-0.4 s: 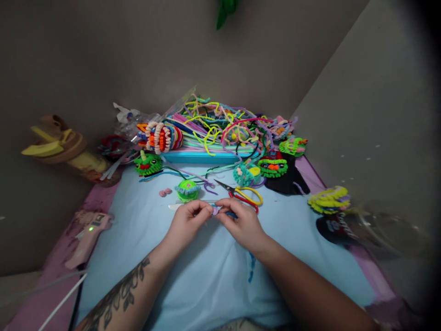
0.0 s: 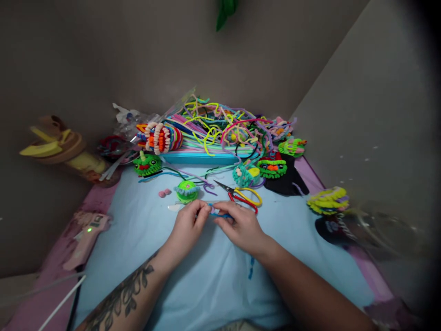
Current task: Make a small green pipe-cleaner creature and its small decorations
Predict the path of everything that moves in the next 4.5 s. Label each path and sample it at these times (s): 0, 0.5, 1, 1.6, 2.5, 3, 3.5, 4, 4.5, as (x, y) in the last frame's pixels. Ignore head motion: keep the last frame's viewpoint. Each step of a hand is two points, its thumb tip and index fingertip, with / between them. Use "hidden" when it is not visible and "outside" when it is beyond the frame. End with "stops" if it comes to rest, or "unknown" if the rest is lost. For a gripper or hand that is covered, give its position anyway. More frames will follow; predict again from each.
blue pipe cleaner with small lilac piece: (216, 213) (216, 215) (216, 214) (218, 213) (215, 213) (213, 216) (211, 215) (213, 216) (224, 219)
left hand: (210, 207)/(208, 217) (211, 211)/(210, 220) (211, 210)/(212, 219) (213, 208)/(211, 221) (213, 207)/(210, 220) (211, 208)/(208, 222) (209, 207)/(210, 209) (211, 209)/(210, 216) (218, 222)/(216, 228)
right hand: (217, 216)/(212, 207) (219, 217)/(212, 212) (220, 215)/(213, 213) (219, 217)/(211, 212) (220, 215)/(212, 211) (215, 218)/(210, 216) (215, 219)/(210, 216) (217, 217)/(213, 221) (217, 222)/(221, 216)

